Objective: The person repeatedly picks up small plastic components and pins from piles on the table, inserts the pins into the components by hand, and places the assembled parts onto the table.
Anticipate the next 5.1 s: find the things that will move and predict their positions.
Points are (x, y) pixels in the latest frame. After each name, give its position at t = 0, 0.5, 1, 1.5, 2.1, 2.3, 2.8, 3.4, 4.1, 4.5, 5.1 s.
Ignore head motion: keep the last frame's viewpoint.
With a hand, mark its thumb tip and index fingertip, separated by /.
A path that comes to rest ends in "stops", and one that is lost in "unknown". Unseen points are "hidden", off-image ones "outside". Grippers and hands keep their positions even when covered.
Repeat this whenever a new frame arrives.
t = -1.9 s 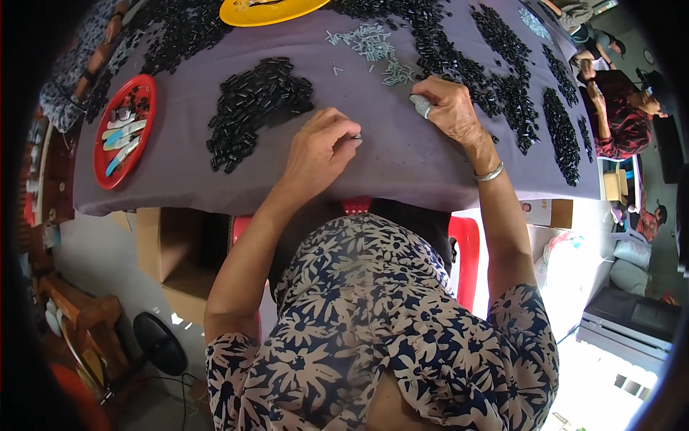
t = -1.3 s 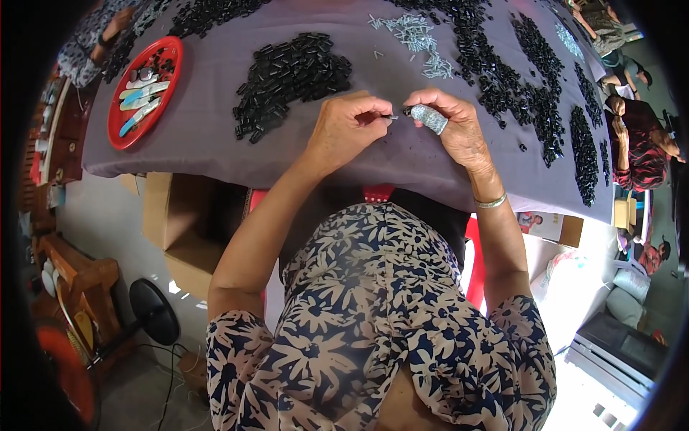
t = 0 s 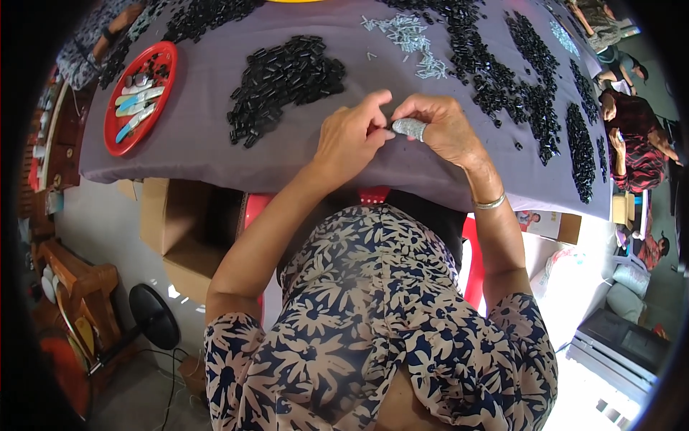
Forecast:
small black plastic cap: (392, 125) (386, 128) (381, 131) (375, 133) (374, 125) hidden hidden hidden hidden hidden hidden
left hand: (384, 131)/(386, 105) (376, 136)/(383, 101) (370, 127)/(369, 91) (355, 109)/(353, 89) (359, 118)/(358, 92) (367, 124)/(372, 92) (373, 138)/(378, 102) (378, 141)/(385, 107) (379, 135)/(383, 97) (373, 136)/(380, 113) (337, 104)/(337, 91)
right hand: (399, 125)/(394, 118) (381, 129)/(380, 126) (374, 126)/(373, 124) (390, 113)/(388, 114) (382, 133)/(377, 118) (385, 134)/(377, 121) (392, 147)/(384, 139) (397, 151)/(392, 142) (378, 136)/(379, 131) (396, 141)/(396, 136) (474, 95)/(467, 82)

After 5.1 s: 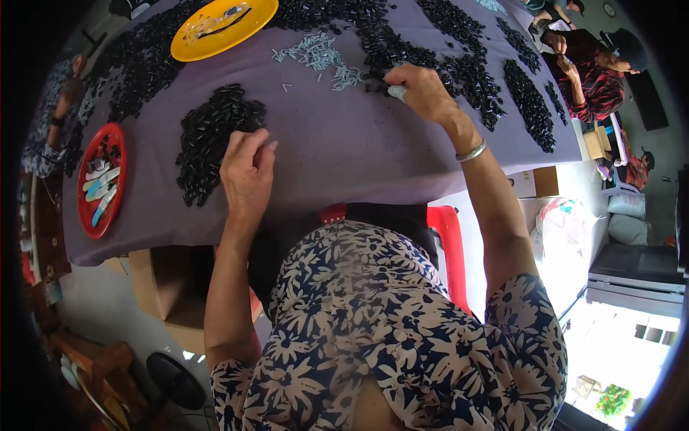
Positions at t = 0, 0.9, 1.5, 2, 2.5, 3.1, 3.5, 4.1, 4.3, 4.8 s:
left hand: (268, 142)/(264, 130) (282, 141)/(271, 161) (316, 159)/(307, 138) (320, 166)/(319, 145) (318, 163)/(317, 151) (311, 159)/(309, 146) (306, 152)/(303, 140) (308, 149)/(301, 146) stops
right hand: (401, 87)/(390, 78) (387, 90)/(381, 86) (329, 146)/(323, 138) (324, 156)/(319, 145) (356, 86)/(355, 79) (349, 80)/(343, 74) (328, 65)/(333, 68) (306, 128)/(306, 130) (303, 132)/(303, 133) (300, 139)/(303, 138)

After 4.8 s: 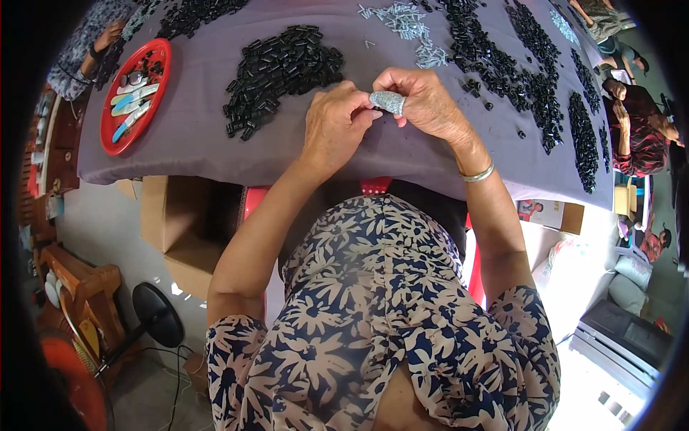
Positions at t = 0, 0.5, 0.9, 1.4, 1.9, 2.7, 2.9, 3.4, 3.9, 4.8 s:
small black plastic cap: hidden hidden hidden (487, 106) (455, 106) (379, 111) (376, 111) hidden hidden hidden
left hand: (376, 116)/(368, 110) (367, 116)/(363, 110) (364, 115)/(358, 110) (369, 117)/(368, 111) (370, 119)/(370, 112) (376, 122)/(371, 118) (376, 121)/(370, 117) (373, 117)/(367, 110) (377, 121)/(373, 96) (326, 91)/(326, 83)
right hand: (372, 101)/(375, 100) (375, 108)/(372, 105) (375, 103)/(371, 96) (500, 98)/(493, 85) (496, 113)/(484, 100) (391, 109)/(382, 102) (387, 111)/(380, 107) (378, 110)/(374, 104) (377, 114)/(379, 110) (447, 103)/(450, 97)

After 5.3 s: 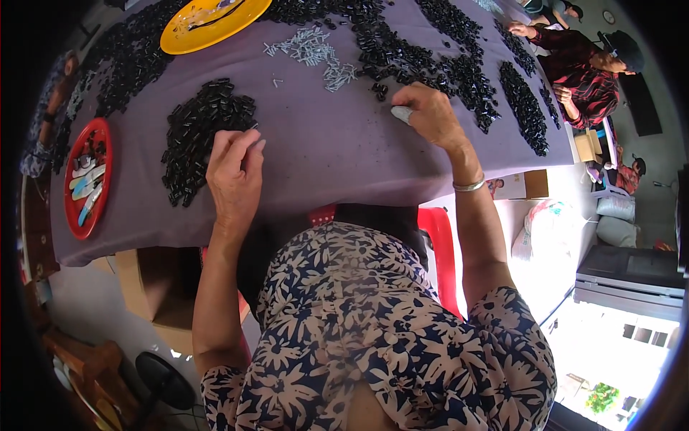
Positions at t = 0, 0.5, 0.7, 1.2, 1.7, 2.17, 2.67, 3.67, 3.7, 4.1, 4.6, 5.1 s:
black plastic tube: hidden hidden hidden hidden (393, 129) (378, 129) (359, 130) (304, 151) (304, 152) (297, 145) (293, 140) (291, 143)
small grey pin: (274, 83) (274, 83) (274, 83) (274, 83) (274, 83) (274, 83) (274, 83) hidden hidden hidden (288, 141) (289, 144)
left hand: (257, 141)/(254, 129) (264, 141)/(257, 130) (261, 143)/(255, 132) (262, 142)/(257, 133) (263, 144)/(259, 134) (262, 140)/(258, 131) (279, 147)/(272, 135) (296, 159)/(295, 148) (295, 158)/(295, 148) (293, 155)/(289, 136) (291, 150)/(269, 113) (290, 151)/(266, 110)
right hand: (401, 107)/(396, 97) (378, 95)/(381, 88) (405, 113)/(406, 108) (410, 85)/(401, 76) (429, 91)/(421, 80) (399, 126)/(391, 117) (363, 134)/(367, 124) (297, 71)/(289, 66) (296, 71)/(289, 67) (301, 76)/(296, 73) (303, 132)/(286, 132) (292, 143)/(279, 143)

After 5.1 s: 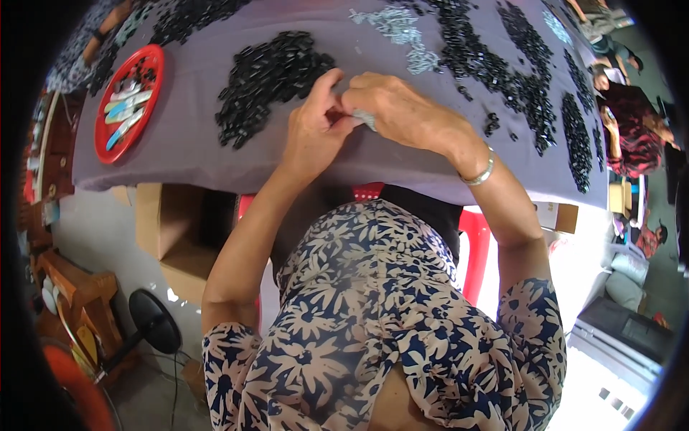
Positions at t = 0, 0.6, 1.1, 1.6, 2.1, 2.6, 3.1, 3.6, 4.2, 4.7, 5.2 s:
black plastic tube: (355, 114) (351, 118) (358, 121) (362, 116) (362, 115) (358, 115) hidden hidden hidden (339, 119) (346, 123)
small black plastic cap: hidden hidden (458, 93) (388, 103) (365, 110) (359, 113) hidden hidden hidden hidden hidden
left hand: (356, 121)/(342, 75) (352, 127)/(350, 108) (358, 126)/(360, 115) (362, 122)/(359, 113) (360, 123)/(357, 117) (357, 122)/(354, 118) (358, 123)/(353, 85) (353, 118)/(351, 77) (349, 121)/(352, 93) (349, 124)/(354, 112) (353, 127)/(358, 115)
right hand: (364, 113)/(351, 110) (402, 96)/(400, 86) (477, 102)/(464, 88) (391, 111)/(389, 98) (374, 112)/(369, 100) (370, 115)/(363, 107) (366, 121)/(361, 113) (344, 109)/(354, 109) (366, 117)/(362, 115) (504, 124)/(499, 112) (494, 154)/(489, 129)

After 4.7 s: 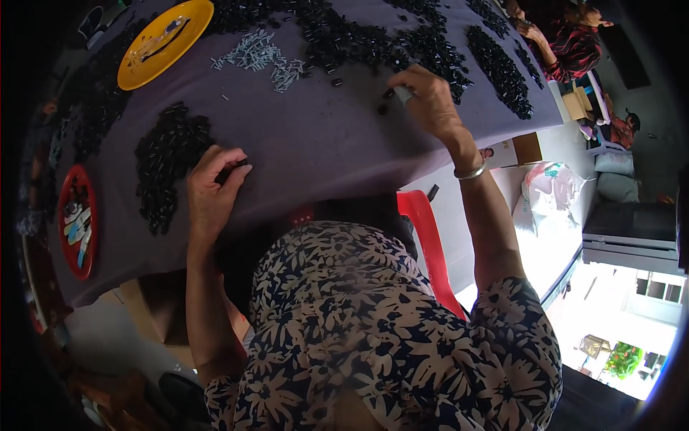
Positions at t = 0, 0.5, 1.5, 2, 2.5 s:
left hand: (245, 167)/(243, 154) (249, 168)/(247, 156) (278, 168)/(274, 151) stops
right hand: (405, 89)/(394, 80) (407, 124)/(390, 102) (425, 87)/(412, 70) (388, 59)/(379, 55) (363, 79)/(356, 75)

